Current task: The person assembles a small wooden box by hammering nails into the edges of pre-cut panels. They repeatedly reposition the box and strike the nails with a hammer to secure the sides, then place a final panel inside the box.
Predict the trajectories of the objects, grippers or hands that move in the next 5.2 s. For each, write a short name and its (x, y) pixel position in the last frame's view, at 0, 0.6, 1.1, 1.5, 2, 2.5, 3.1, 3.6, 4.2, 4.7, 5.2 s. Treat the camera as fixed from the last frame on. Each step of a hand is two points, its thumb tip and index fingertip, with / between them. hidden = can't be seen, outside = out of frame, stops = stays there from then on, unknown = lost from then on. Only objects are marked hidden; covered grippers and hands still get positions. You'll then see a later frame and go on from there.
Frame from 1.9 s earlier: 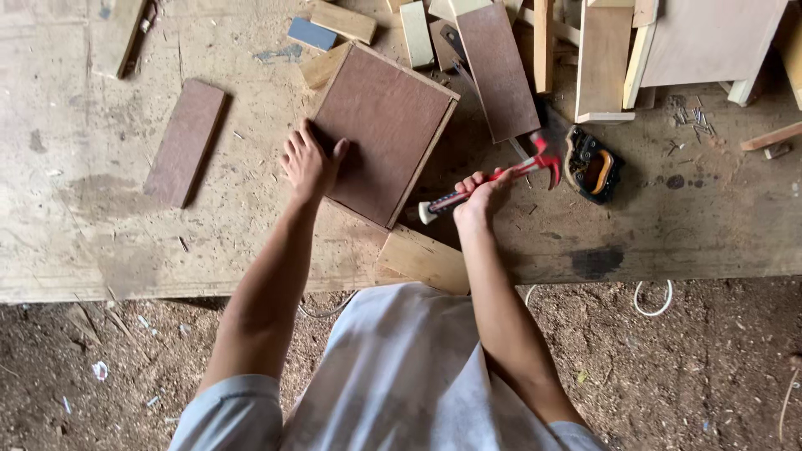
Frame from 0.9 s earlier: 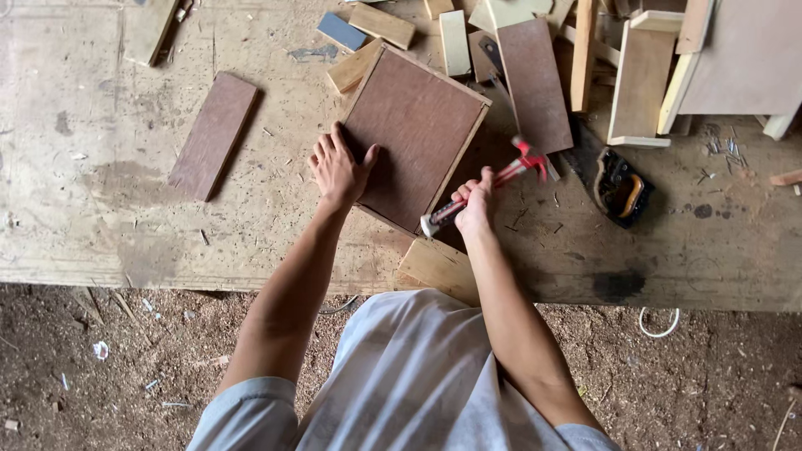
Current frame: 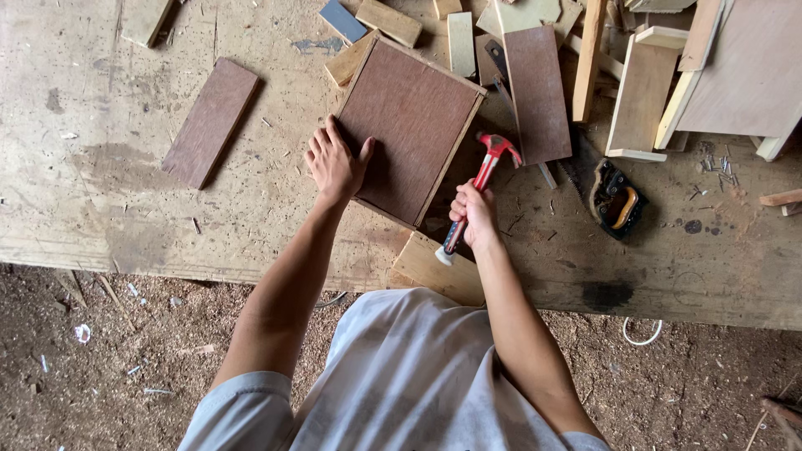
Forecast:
brown plywood box with blue-gray interior: (406, 132) (408, 126) (402, 127) (411, 133) (374, 131) (371, 129) (411, 109) (371, 118) (381, 120) stops
red claw hammer: (477, 190) (517, 220) (524, 217) (524, 217) (523, 212) (525, 208) (525, 208) (528, 200) (513, 179) (507, 151) (397, 104)
left hand: (372, 141)/(325, 118) (366, 137)/(323, 114) (315, 152)/(307, 157) (414, 177)/(338, 181) (346, 162)/(275, 145) (338, 167)/(305, 178) (355, 114)/(345, 98) (359, 117)/(321, 73) (369, 117)/(327, 85) (358, 119)/(322, 101) (338, 125)/(321, 100)
right hand: (459, 187)/(468, 192) (503, 218)/(505, 217) (467, 178)/(467, 172) (493, 170)/(504, 157) (503, 218)/(519, 205) (450, 140)/(452, 130) (440, 194)/(435, 164) (517, 203)/(541, 176) (540, 195)/(528, 173) (496, 102)/(497, 116) outside

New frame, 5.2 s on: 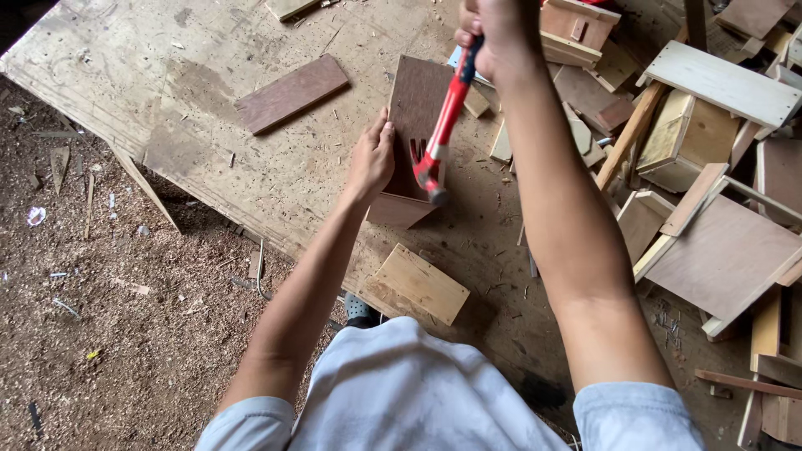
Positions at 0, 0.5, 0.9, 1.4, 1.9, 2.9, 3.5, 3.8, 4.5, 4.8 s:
red claw hammer: (450, 113) (434, 94) (416, 74) (478, 64) (477, 82) (461, 83) (498, 51) (527, 124) (466, 227) (465, 214)
left hand: (389, 123)/(386, 104) (390, 125)/(390, 106) (392, 122)/(394, 111) (388, 118)/(389, 105) (389, 113)/(389, 100) (416, 112)/(413, 71) (418, 116)/(412, 77) (414, 110)/(408, 71) (451, 130)/(421, 82) (426, 129)/(407, 85)

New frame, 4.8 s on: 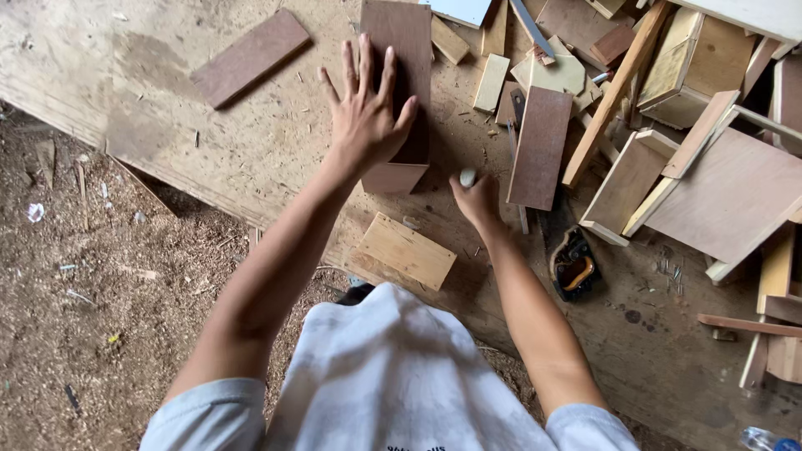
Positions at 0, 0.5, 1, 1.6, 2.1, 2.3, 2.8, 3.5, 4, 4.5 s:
brown plywood box with blue-gray interior: (395, 98) (393, 115) (410, 100) (408, 101) (403, 99) (409, 94) (412, 95) (409, 97) (403, 110) (396, 105)
red claw hammer: (467, 182) (532, 152) (494, 96) (446, 164) (435, 142) (423, 146) (413, 175) (418, 127) (421, 77) (449, 34)
left hand: (410, 96)/(384, 46) (395, 101)/(375, 60) (366, 90)/(375, 78) (359, 85)/(379, 72) (375, 154)/(365, 102) (400, 170)/(370, 109) (414, 172)/(389, 119) (381, 145)/(364, 102) (374, 147)/(371, 107) (386, 143)/(384, 113)
right hand: (457, 179)/(464, 189) (624, 139)/(614, 163) (626, 54)/(601, 90) (494, 225)/(483, 192) (447, 194)/(458, 175) (437, 203)/(453, 173) (434, 224)/(439, 186) (438, 171)/(446, 133) (441, 120)/(450, 85) (461, 98)/(471, 59)

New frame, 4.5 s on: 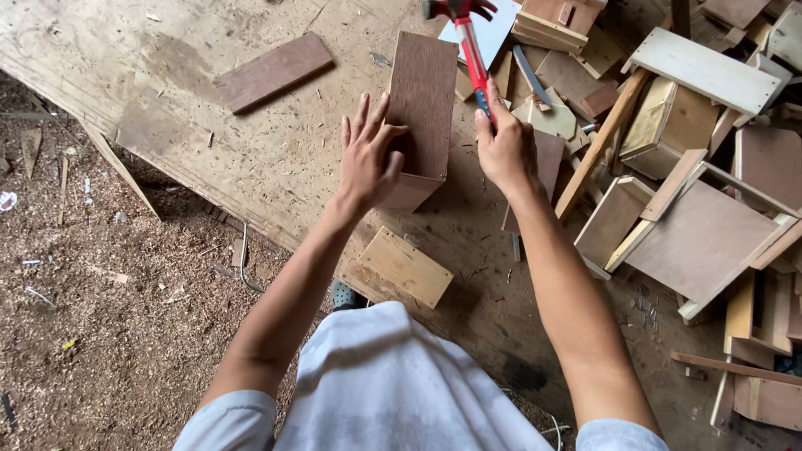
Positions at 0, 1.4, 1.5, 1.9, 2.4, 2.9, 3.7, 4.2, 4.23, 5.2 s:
brown plywood box with blue-gray interior: (417, 119) (427, 126) (429, 127) (438, 127) (366, 140) (400, 176) (438, 182) (440, 170) (438, 170) (406, 183)
red claw hammer: (474, 60) (488, 226) (501, 232) (571, 260) (593, 267) (552, 266) (525, 295) (537, 300) (538, 298) (532, 306)
reddish-brown plywood panel: (539, 178) (539, 178) (539, 178) (539, 178) (539, 178) (539, 178) (539, 178) (539, 178) (539, 178) (548, 210)
left hand: (406, 152)/(406, 124) (435, 208)/(391, 96) (442, 197)/(402, 99) (468, 176)/(427, 102) (330, 170)/(286, 118) (336, 211)/(325, 176) (425, 245)/(416, 208) (494, 242)/(485, 229) (490, 242)/(482, 232) (402, 237)/(359, 222)
right hand: (479, 118)/(490, 84) (484, 265)/(498, 233) (490, 268)/(504, 237) (518, 284)/(532, 257) (525, 297)/(524, 273) (509, 298)/(515, 277) (496, 327)/(508, 309) (495, 331)/(509, 314) (495, 331)/(510, 315) (530, 248)/(567, 235)

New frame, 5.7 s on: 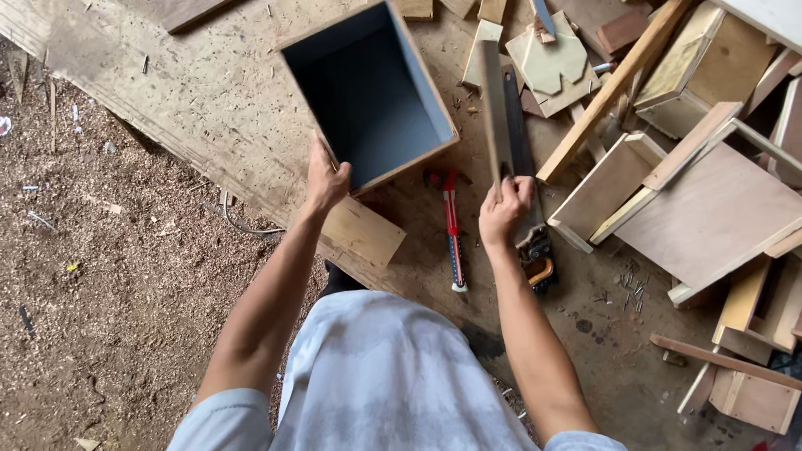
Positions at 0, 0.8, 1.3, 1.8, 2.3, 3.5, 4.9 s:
brown plywood box with blue-gray interior: (368, 98) (380, 94) (389, 97) (389, 97) (389, 97) (391, 115) (384, 131)
reddish-brown plywood panel: (496, 119) (439, 129) (356, 84) (377, 76) (296, 78) (316, 92) (358, 112)
wide pale wooden block: (361, 231) (361, 231) (361, 231) (344, 223) (281, 199) (254, 166) (254, 166)
left hand: (341, 163)/(310, 128) (357, 146)/(319, 116) (372, 198)/(324, 164) (349, 198)/(333, 183) (279, 173)/(263, 165) (345, 146)/(320, 103) (333, 169)/(313, 144)
right hand: (496, 185)/(501, 182) (455, 188)/(452, 196) (396, 121)/(399, 125) (424, 125)/(423, 133) (379, 135)/(383, 143) (390, 139)/(401, 122) (421, 136)/(461, 120)

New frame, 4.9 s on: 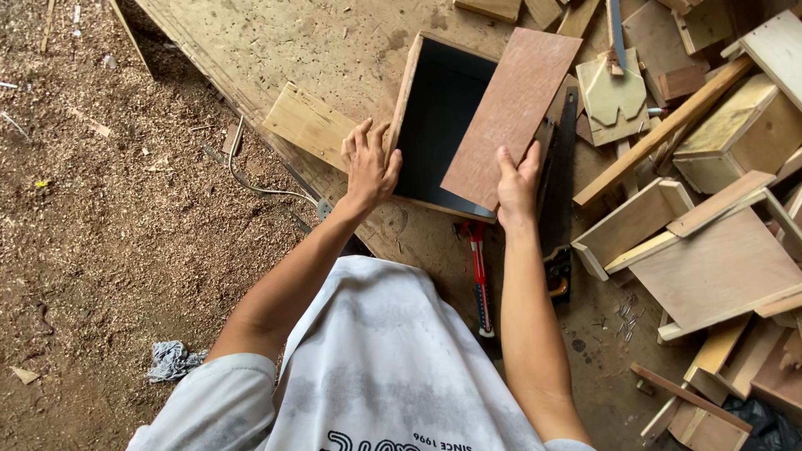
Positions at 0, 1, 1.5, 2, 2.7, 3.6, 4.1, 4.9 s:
brown plywood box with blue-gray interior: (464, 130) (467, 132) (457, 124) (453, 130) (470, 146) stops
reddish-brown plywood panel: (511, 119) (481, 142) (466, 120) (468, 117) (373, 74) (372, 68) (350, 87) (352, 127)
dark reddish-brown plywood panel: hidden hidden hidden hidden outside outside (343, 65) (343, 130)
left hand: (396, 153)/(384, 122) (430, 140)/(424, 114) (393, 153)/(390, 124) (392, 150)/(383, 126) (293, 11)/outside (318, 44)/(310, 63) (359, 152)/(315, 94) (349, 188)/(327, 156)
right hand: (501, 146)/(538, 141) (476, 166)/(501, 149) (458, 151)/(476, 136) (460, 144)/(477, 128) (378, 88)/(391, 81) (382, 77)/(392, 74) (356, 116)/(366, 108) (367, 160)/(373, 121)

